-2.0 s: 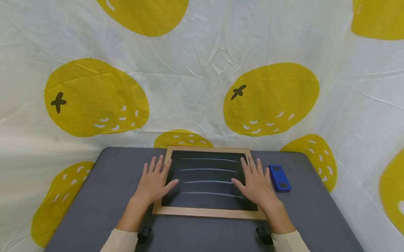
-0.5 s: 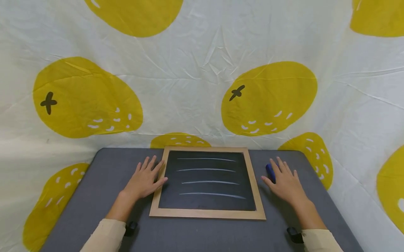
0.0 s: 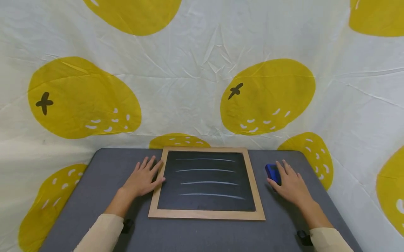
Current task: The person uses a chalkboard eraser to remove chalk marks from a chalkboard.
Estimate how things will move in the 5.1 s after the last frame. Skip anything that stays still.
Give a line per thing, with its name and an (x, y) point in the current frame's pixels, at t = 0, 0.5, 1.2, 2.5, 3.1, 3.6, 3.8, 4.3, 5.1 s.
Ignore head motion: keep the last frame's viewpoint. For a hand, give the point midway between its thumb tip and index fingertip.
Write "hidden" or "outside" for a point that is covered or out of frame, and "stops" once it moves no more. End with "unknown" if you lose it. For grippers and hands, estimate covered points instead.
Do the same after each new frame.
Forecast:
blue chalkboard eraser: (275, 176) (275, 176) (275, 175) (277, 172) (269, 165) (260, 161) (257, 160) (249, 157) (240, 157)
right hand: (277, 171) (280, 173) (282, 177) (283, 174) (275, 167) (266, 162) (263, 160) (255, 156) (246, 156)

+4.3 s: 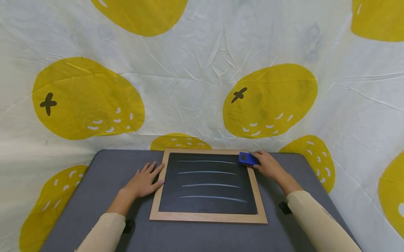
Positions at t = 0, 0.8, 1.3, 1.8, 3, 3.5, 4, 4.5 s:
blue chalkboard eraser: (251, 160) (242, 159) (235, 160) (227, 160) (200, 159) (187, 158) (179, 157) (179, 157)
right hand: (256, 159) (248, 159) (240, 159) (232, 159) (202, 158) (190, 157) (182, 157) (183, 157)

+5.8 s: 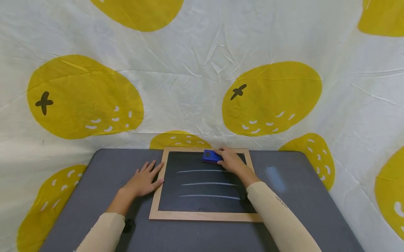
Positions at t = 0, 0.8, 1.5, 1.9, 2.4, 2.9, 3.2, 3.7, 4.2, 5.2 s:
blue chalkboard eraser: (215, 157) (234, 159) (233, 161) (223, 159) (206, 158) (187, 159) (178, 159) (179, 160) (197, 159) (234, 158)
right hand: (219, 156) (239, 159) (239, 160) (228, 159) (210, 157) (191, 159) (183, 159) (184, 159) (202, 159) (239, 158)

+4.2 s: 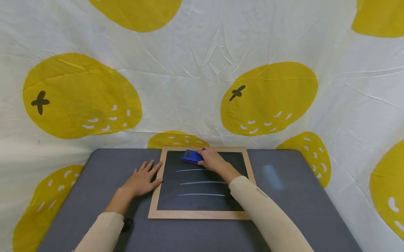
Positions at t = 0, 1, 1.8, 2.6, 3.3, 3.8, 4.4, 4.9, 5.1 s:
blue chalkboard eraser: (194, 157) (231, 157) (232, 165) (231, 172) (206, 171) (184, 170) (175, 169) (179, 170) (186, 170)
right hand: (200, 157) (237, 158) (238, 166) (237, 173) (211, 171) (188, 169) (178, 169) (184, 170) (192, 170)

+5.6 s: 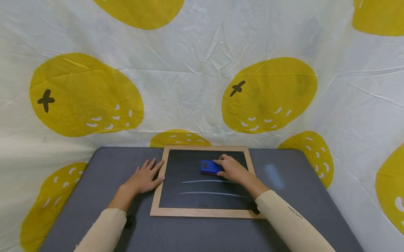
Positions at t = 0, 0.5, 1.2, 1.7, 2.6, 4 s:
blue chalkboard eraser: (213, 168) (233, 169) (234, 168) (220, 166) (181, 165) (185, 166)
right hand: (219, 168) (239, 169) (240, 168) (225, 167) (185, 165) (191, 166)

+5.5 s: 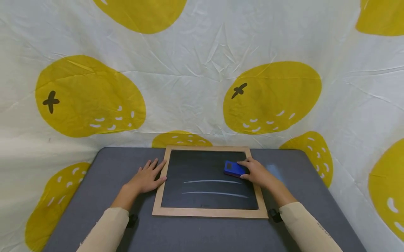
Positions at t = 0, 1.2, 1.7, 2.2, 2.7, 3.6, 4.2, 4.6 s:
blue chalkboard eraser: (237, 169) (238, 180) (227, 180) (205, 179) (183, 178) (177, 179) (188, 178) (205, 179)
right hand: (243, 170) (244, 181) (233, 180) (209, 180) (187, 178) (181, 179) (194, 178) (211, 181)

